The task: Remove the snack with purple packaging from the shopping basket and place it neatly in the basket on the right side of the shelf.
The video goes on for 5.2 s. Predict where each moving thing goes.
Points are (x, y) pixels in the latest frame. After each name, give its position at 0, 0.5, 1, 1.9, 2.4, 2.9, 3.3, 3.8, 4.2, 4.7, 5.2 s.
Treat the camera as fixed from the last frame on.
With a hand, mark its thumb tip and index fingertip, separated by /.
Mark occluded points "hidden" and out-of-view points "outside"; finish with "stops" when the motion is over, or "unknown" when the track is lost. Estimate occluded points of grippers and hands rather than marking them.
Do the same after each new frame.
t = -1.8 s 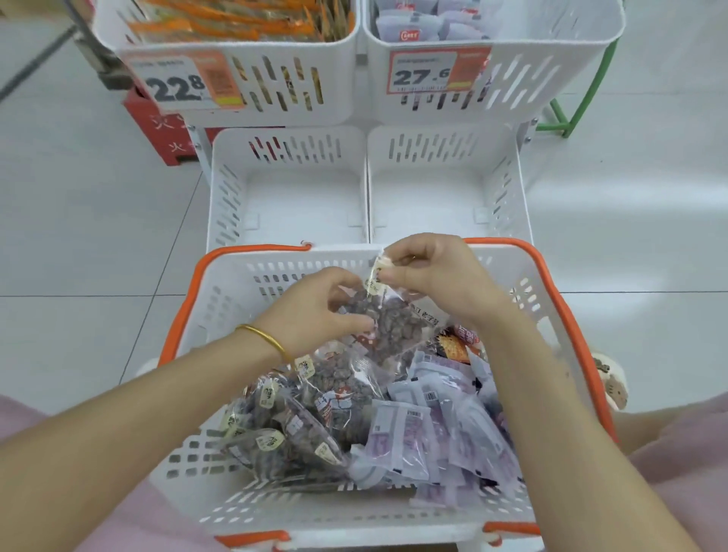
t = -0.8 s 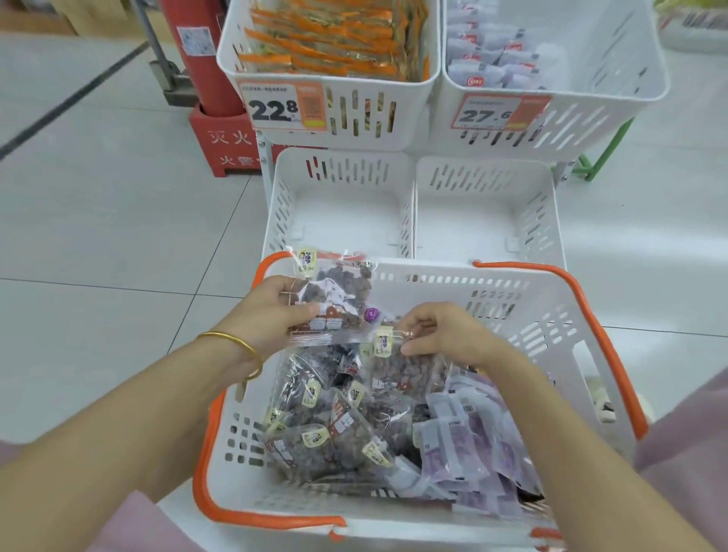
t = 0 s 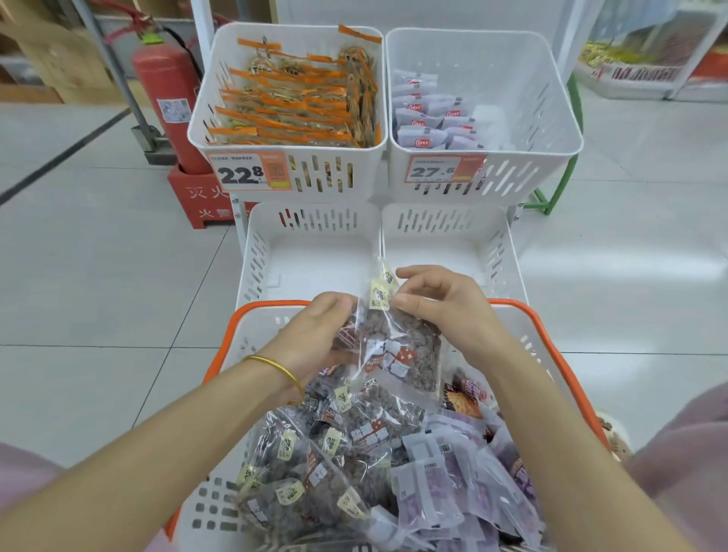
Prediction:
clear packet of dark dried fruit: (358, 328) (331, 333) (304, 309) (272, 311) (282, 315) (282, 315) (282, 315) (282, 315) (282, 315) (282, 315) hidden
clear packet of dark dried fruit: (400, 341) (358, 331) (328, 313) (278, 303) stops
purple snack packet: (312, 377) (312, 377) (312, 377) (312, 377) (312, 377) (312, 377) (324, 373) (310, 372) (320, 368) (369, 338) (401, 258)
purple snack packet: hidden hidden hidden (354, 359) (354, 359) (361, 372) (366, 382) (372, 393) (391, 381) (416, 350) (419, 266)
left hand: (350, 298)/(365, 303) (348, 350)/(332, 321) (306, 321)/(303, 291) (236, 305)/(220, 281) (236, 309)/(220, 282) (237, 323)/(223, 294) (285, 373)/(261, 343) (301, 375)/(295, 375) (311, 361)/(311, 368) (371, 313)/(375, 323) (418, 290)/(403, 250)
right hand: (389, 296)/(397, 301) (360, 289)/(367, 292) (327, 317)/(329, 285) (268, 314)/(275, 298) (282, 279)/(286, 275) (318, 380)/(322, 359) (322, 377)/(329, 370) (385, 400)/(382, 382) (403, 368)/(397, 365) (422, 319)/(422, 323) (425, 247)/(447, 206)

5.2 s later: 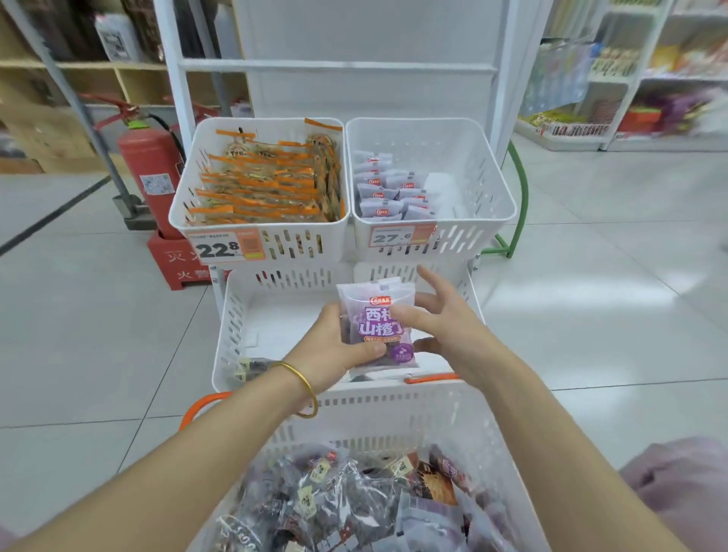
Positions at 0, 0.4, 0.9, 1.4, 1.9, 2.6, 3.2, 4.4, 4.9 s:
purple snack packet: (366, 319) (442, 165) (408, 173) (409, 152) hidden hidden hidden hidden hidden
purple snack packet: (382, 326) (452, 168) (407, 160) (408, 143) hidden hidden hidden hidden hidden
purple snack packet: hidden hidden hidden hidden hidden hidden (392, 458) (361, 441) (387, 419)
purple snack packet: hidden hidden hidden hidden hidden (431, 530) (415, 458) (421, 410) (400, 400)
left hand: (384, 347)/(368, 311) (427, 209)/(398, 161) (398, 195)/(385, 190) (362, 306)/(357, 292) (340, 461)/(347, 431) (372, 473)/(381, 442) (412, 478)/(381, 395) (363, 416)/(352, 381) (408, 424)/(387, 382)
right hand: (386, 309)/(405, 269) (452, 170)/(460, 143) (413, 162)/(405, 157) (454, 277)/(433, 251) (421, 489)/(418, 460) (422, 528)/(436, 502) (411, 410)/(403, 425) (441, 398)/(424, 403) (425, 390)/(417, 399)

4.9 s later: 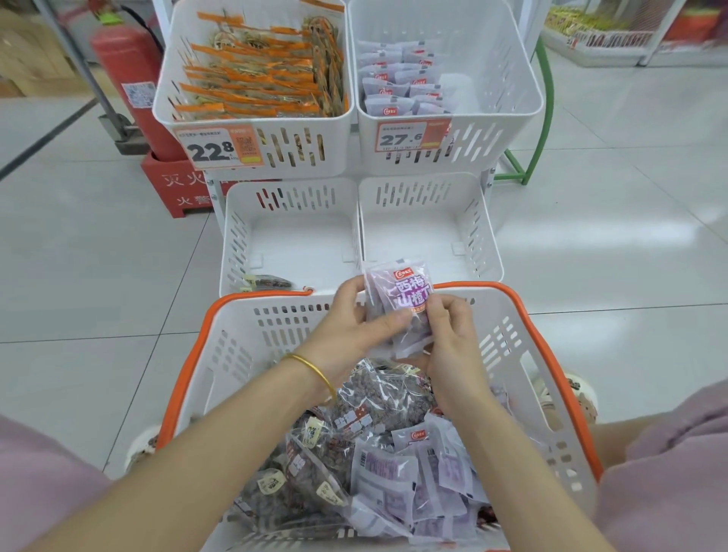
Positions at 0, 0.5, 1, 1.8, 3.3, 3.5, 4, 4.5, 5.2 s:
purple snack packet: (390, 310) (412, 183) outside (379, 33) stops
purple snack packet: (404, 298) (432, 182) outside (442, 17) (415, 35) stops
purple snack packet: hidden hidden hidden hidden hidden hidden (464, 382) (431, 354) (413, 318)
purple snack packet: hidden hidden hidden hidden hidden hidden hidden (480, 394) (421, 328)
left hand: (411, 318)/(391, 285) (425, 213)/(403, 136) (381, 64)/(365, 21) (382, 66)/(371, 32) (385, 74)/(371, 53) (369, 276)/(358, 244) (396, 383)/(396, 346) (419, 364)/(422, 313) (409, 288)/(422, 309)
right hand: (430, 293)/(421, 302) (425, 190)/(415, 142) outside (453, 5)/outside (457, 48)/(453, 29) (461, 287)/(451, 270) (487, 389)/(475, 369) (452, 362)/(447, 328) (433, 301)/(451, 283)

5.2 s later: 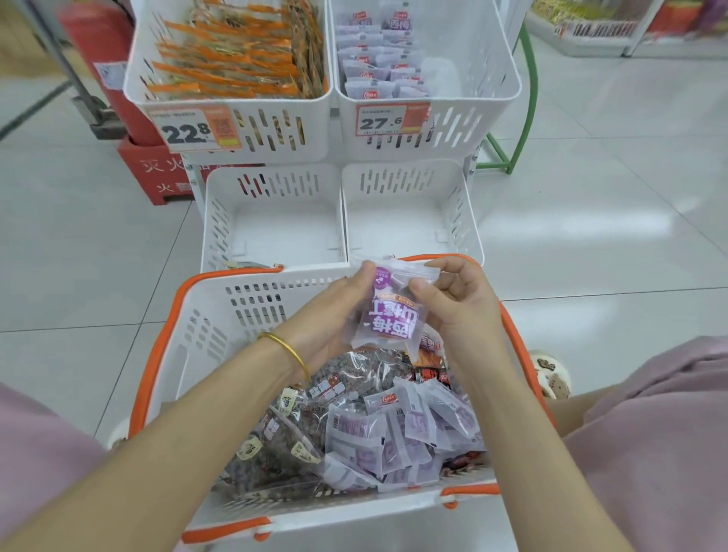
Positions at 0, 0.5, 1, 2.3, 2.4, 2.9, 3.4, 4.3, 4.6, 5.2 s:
purple snack packet: (387, 298) (366, 263) (333, 239) (475, 24) (474, 51) (456, 101) (460, 87) stops
purple snack packet: (395, 307) (391, 285) (373, 270) (488, 21) (484, 40) (465, 87) (464, 81) stops
purple snack packet: hidden hidden hidden hidden hidden hidden hidden hidden (372, 336) (360, 327)
purple snack packet: hidden hidden hidden hidden hidden hidden hidden (431, 358) (424, 362) (418, 334)
left hand: (384, 269)/(398, 291) (393, 286)/(370, 264) (383, 272)/(344, 252) (443, 92)/(422, 43) (449, 90)/(431, 69) (430, 106)/(407, 109) (349, 298)/(350, 277) (377, 352)/(382, 328) (378, 350)/(366, 298) (360, 317)/(365, 319)
right hand: (407, 282)/(425, 264) (408, 264)/(415, 245) (370, 301)/(375, 301) (486, 32)/outside (491, 49)/(476, 16) (468, 73)/(460, 94) (439, 309)/(416, 290) (443, 369)/(430, 373) (419, 357)/(403, 345) (419, 314)/(421, 309)

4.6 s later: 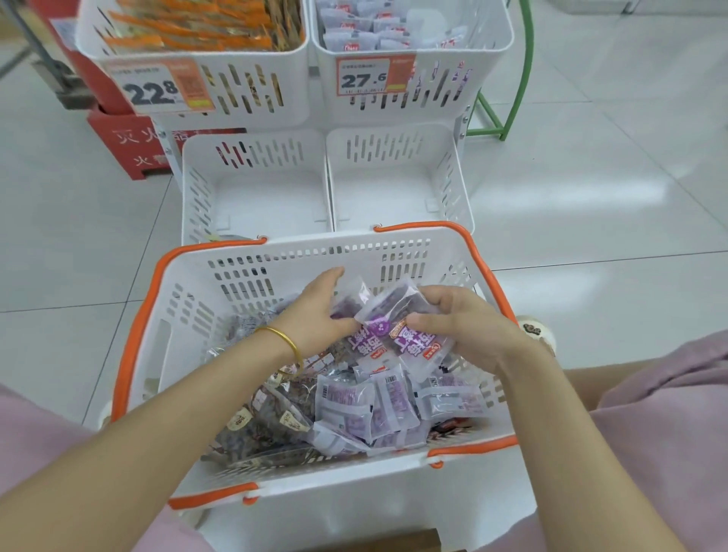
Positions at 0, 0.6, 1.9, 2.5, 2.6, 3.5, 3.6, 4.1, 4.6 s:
purple snack packet: (355, 305) (342, 295) outside (440, 3) (440, 3) hidden hidden hidden hidden
purple snack packet: (407, 328) (401, 300) outside outside outside hidden hidden hidden hidden
purple snack packet: (450, 401) (450, 401) (450, 401) (450, 401) (450, 401) (450, 401) (431, 383) (409, 351) (351, 349)
left hand: (364, 320)/(352, 268) (345, 287)/(350, 289) (424, 25)/(414, 4) (424, 16)/(406, 15) (426, 1)/(403, 12) (362, 347)/(368, 329) (362, 348)/(370, 330) (380, 347)/(374, 311) (348, 348)/(341, 318)
right hand: (404, 325)/(388, 314) (405, 282)/(407, 277) (456, 13)/(443, 12) (439, 6)/(433, 14) outside (431, 421)/(414, 364) (427, 410)/(418, 360) (410, 314)/(391, 314) (399, 410)/(416, 395)

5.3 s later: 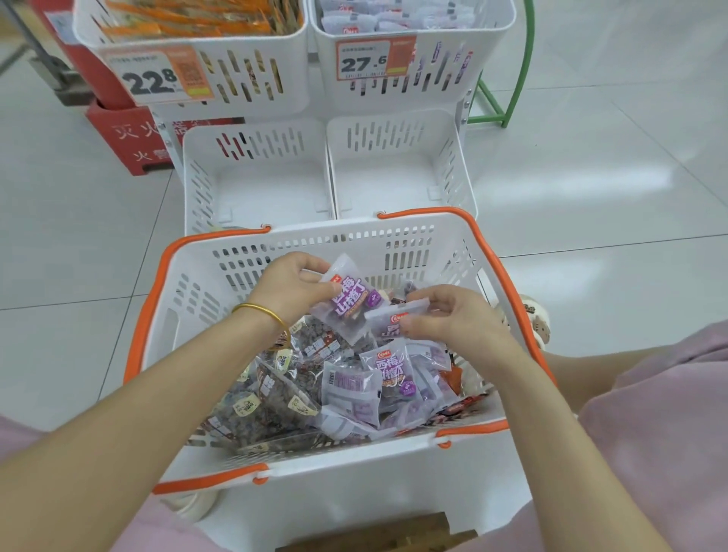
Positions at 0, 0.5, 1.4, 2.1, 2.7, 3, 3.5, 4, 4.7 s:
purple snack packet: (347, 298) (353, 301) (428, 12) (427, 12) hidden hidden hidden hidden hidden
purple snack packet: (396, 321) (384, 294) outside outside hidden hidden hidden hidden hidden
purple snack packet: hidden hidden hidden hidden (422, 342) (422, 342) (416, 322) (382, 311) (347, 277)
purple snack packet: (392, 373) (392, 373) (392, 373) (392, 373) (392, 373) (392, 373) (392, 373) (392, 373) (418, 308)
left hand: (340, 288)/(334, 271) (345, 245)/(344, 260) (441, 54)/outside outside (365, 255)/(367, 224) (356, 305)/(361, 279) (369, 315)/(376, 283) (380, 323)/(359, 305) (347, 285)/(344, 271)
right hand: (402, 319)/(405, 302) (398, 266)/(391, 266) (447, 19)/(443, 1) outside (456, 279)/(443, 248) (422, 350)/(405, 312) (425, 314)/(428, 304) (404, 264)/(400, 273) (435, 277)/(431, 277)

